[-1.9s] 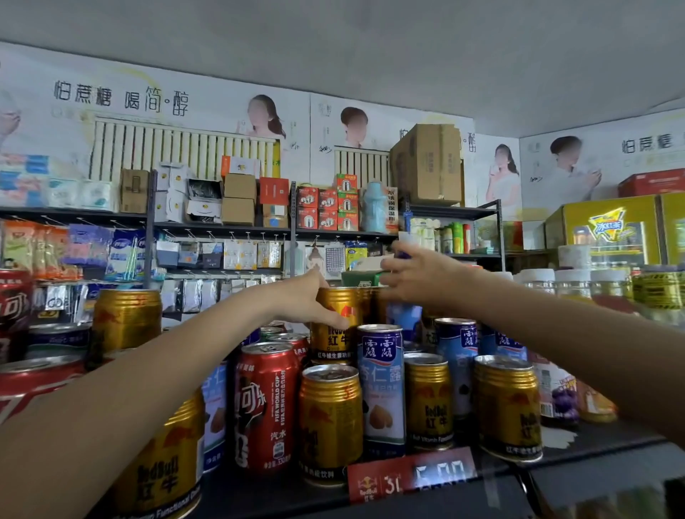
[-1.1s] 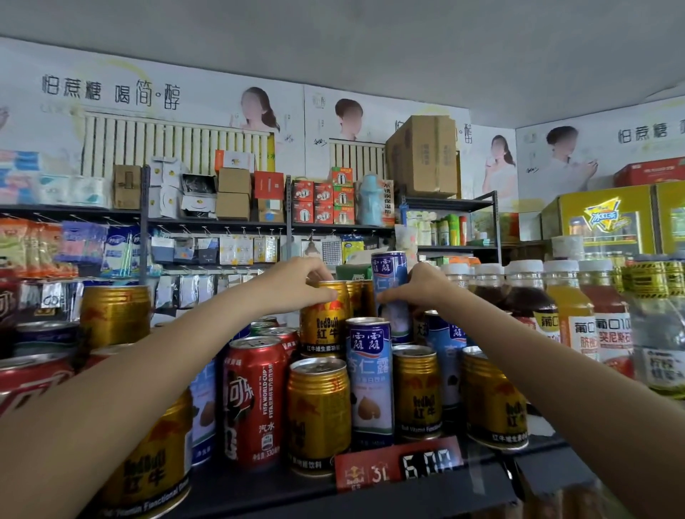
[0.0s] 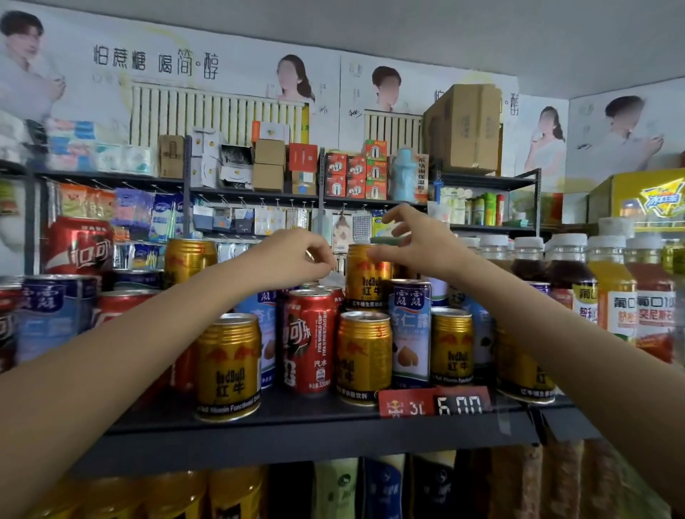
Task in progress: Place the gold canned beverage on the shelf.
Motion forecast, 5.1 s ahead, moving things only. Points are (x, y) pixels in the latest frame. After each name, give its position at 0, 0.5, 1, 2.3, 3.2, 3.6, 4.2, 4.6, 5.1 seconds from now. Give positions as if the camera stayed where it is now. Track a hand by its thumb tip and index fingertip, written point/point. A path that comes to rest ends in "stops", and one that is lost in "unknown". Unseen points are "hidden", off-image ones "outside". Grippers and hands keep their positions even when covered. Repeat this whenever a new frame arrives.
gold Red Bull can: (368, 277) (360, 234) (336, 268) (337, 264) (337, 264) hidden hidden hidden hidden
gold Red Bull can: (364, 356) (364, 356) (364, 356) (364, 356) (356, 329) (351, 243) (342, 257) stops
left hand: (335, 266)/(340, 268) (321, 237)/(326, 238) (325, 278)/(319, 262) (334, 272)/(336, 263) (331, 312)/(332, 294) (361, 263)/(348, 212) (340, 275)/(332, 254) (317, 285)/(313, 289) (358, 285)/(360, 285)
right hand: (363, 248)/(380, 220) (345, 222)/(359, 202) (316, 260)/(336, 243) (352, 250)/(352, 242) (345, 321)/(347, 283) (360, 243)/(353, 214) (343, 269)/(341, 241) (339, 272)/(338, 241) (455, 290)/(443, 272)

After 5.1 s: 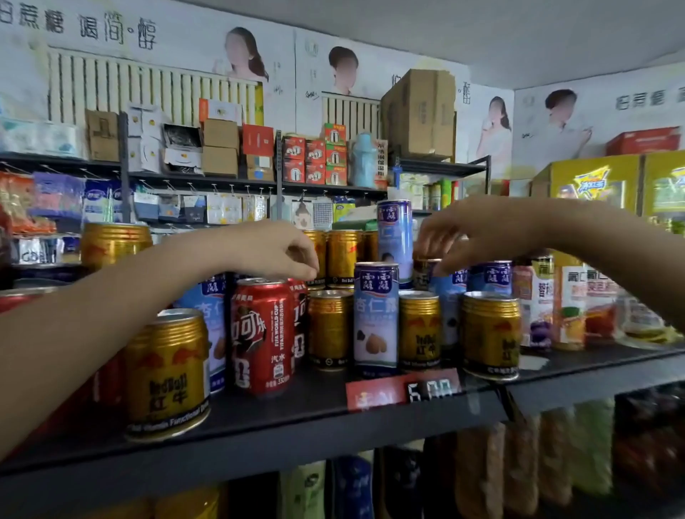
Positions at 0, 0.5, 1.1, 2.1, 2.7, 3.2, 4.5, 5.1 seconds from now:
gold Red Bull can: (331, 329) (331, 329) (321, 342) (348, 318) (359, 333) stops
blue almond drink can: (376, 318) (376, 318) (376, 318) (376, 318) (333, 325) (311, 326) stops
gold Red Bull can: (420, 330) (420, 330) (420, 330) (425, 332) (423, 332) (373, 249) (358, 257) (358, 257)
left hand: (322, 272)/(324, 272) (330, 303)/(334, 298) (340, 308)/(307, 294) (339, 302)/(356, 290) (352, 270)/(345, 266) (329, 271)/(313, 270) (362, 261)/(362, 248) (343, 278)/(346, 264)
right hand: (426, 272)/(413, 254) (411, 335)/(422, 299) (388, 286)/(396, 259) (411, 326)/(413, 294) (394, 322)/(410, 293) (350, 233)/(372, 209) (428, 250)/(429, 233) (468, 325)/(486, 295)

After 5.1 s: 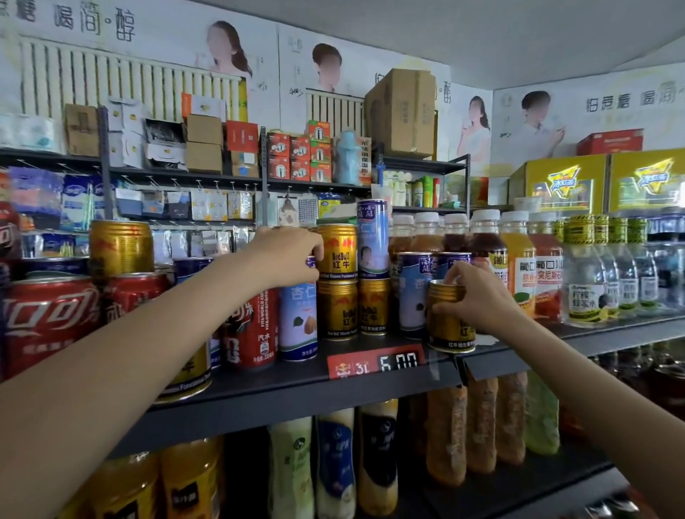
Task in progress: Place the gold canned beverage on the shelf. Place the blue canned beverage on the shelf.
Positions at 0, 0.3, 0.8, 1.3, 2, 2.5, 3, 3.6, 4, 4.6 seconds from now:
blue almond drink can: (372, 238) (372, 238) (372, 238) (372, 238) (372, 238) (372, 238) (380, 235) (265, 154) outside outside
gold Red Bull can: (452, 316) (393, 296) (390, 311) (390, 311) (390, 311) (390, 311) (390, 311) (390, 311) hidden hidden
gold Red Bull can: (184, 370) (184, 370) (184, 370) (184, 370) (176, 327) (348, 284) (345, 316) (345, 316) hidden hidden
left hand: (322, 267)/(325, 255) (320, 271)/(324, 256) (311, 266)/(320, 240) (229, 261)/(236, 260) (218, 290)/(195, 274) (379, 257)/(356, 241) (358, 258)/(338, 258) (241, 224)/(240, 230) outside outside
right hand: (429, 306)/(444, 281) (372, 283)/(387, 257) (346, 253)/(359, 247) (269, 285)/(282, 251) (335, 244)/(332, 228) (411, 226)/(391, 202) (367, 223)/(376, 191) (289, 124)/(316, 87) outside outside

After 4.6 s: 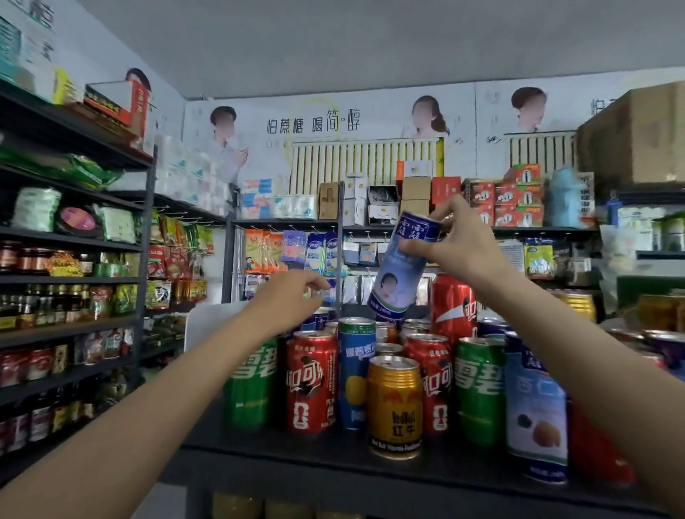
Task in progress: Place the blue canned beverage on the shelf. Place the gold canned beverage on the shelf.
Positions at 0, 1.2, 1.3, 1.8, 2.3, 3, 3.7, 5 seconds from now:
blue almond drink can: (404, 268) (282, 283) (272, 285) (248, 314) (257, 371) (266, 380) stops
green Sprite can: (252, 380) (229, 375) (224, 375) (213, 376) (213, 375) (221, 371) stops
gold Red Bull can: (394, 407) (394, 407) (394, 407) (394, 407) (394, 407) (394, 407) (394, 404) outside
left hand: (324, 295)/(332, 287) (245, 349)/(255, 328) (239, 350)/(252, 328) (212, 350)/(244, 329) (218, 351)/(245, 328) (336, 337)/(352, 320) (379, 385)/(385, 362) outside
right hand: (400, 241)/(430, 218) (290, 265)/(316, 246) (282, 262)/(307, 240) (258, 289)/(281, 259) (255, 348)/(276, 316) (395, 357)/(394, 352) (387, 408)/(401, 368) outside

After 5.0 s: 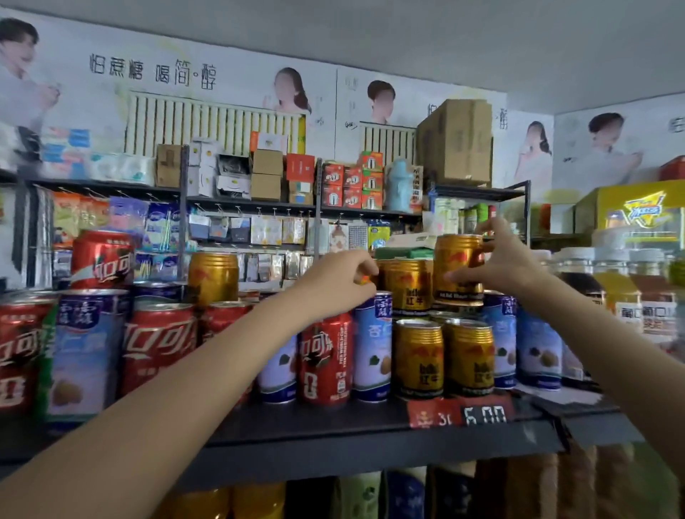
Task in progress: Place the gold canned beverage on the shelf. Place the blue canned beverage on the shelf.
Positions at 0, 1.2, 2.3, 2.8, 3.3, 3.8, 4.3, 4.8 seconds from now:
blue almond drink can: (371, 347) (378, 345) outside outside outside outside outside outside
gold Red Bull can: (458, 271) (421, 283) stops
left hand: (376, 282)/(382, 272) (350, 297)/(351, 295) outside outside outside outside outside outside
right hand: (442, 277)/(469, 234) (371, 324)/(372, 289) outside outside outside outside outside outside

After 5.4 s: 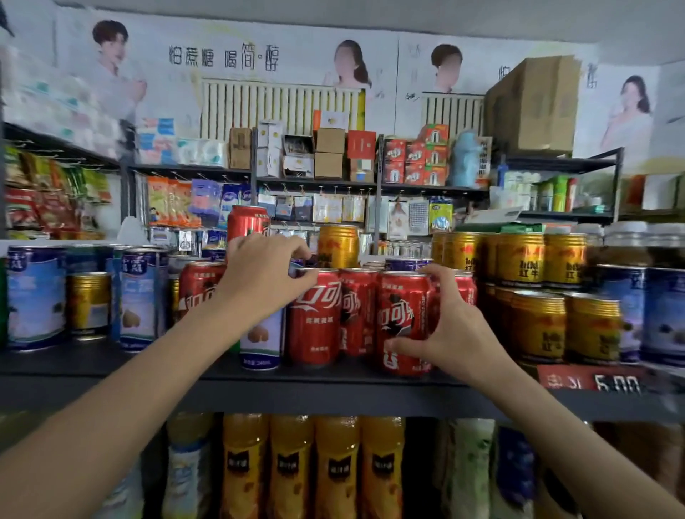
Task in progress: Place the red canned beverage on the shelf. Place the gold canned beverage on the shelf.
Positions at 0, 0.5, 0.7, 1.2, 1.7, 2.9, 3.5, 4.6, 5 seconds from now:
red Coca-Cola can: (405, 323) (495, 327) (498, 322) stops
gold Red Bull can: (338, 247) (338, 247) (338, 247) (338, 247) (338, 247) (616, 261) (609, 265) (624, 266) hidden
blue almond drink can: (621, 311) (621, 311) (621, 311) (621, 311) (621, 311) (621, 311) (621, 311) outside (515, 268)
left hand: (322, 265)/(313, 248) (427, 277)/(423, 238) (444, 299)/(437, 254) (367, 251)/(370, 217) (291, 275)/(285, 265) (549, 282)/(537, 278) (552, 294)/(534, 299) (544, 284)/(538, 274) (393, 265)/(390, 245)
right hand: (381, 346)/(416, 265) (470, 346)/(499, 272) (474, 338)/(507, 274) (437, 263)/(462, 220) (324, 254)/(338, 225) (601, 259)/(615, 229) (595, 266)/(602, 238) (662, 244)/outside (497, 231)/(523, 204)

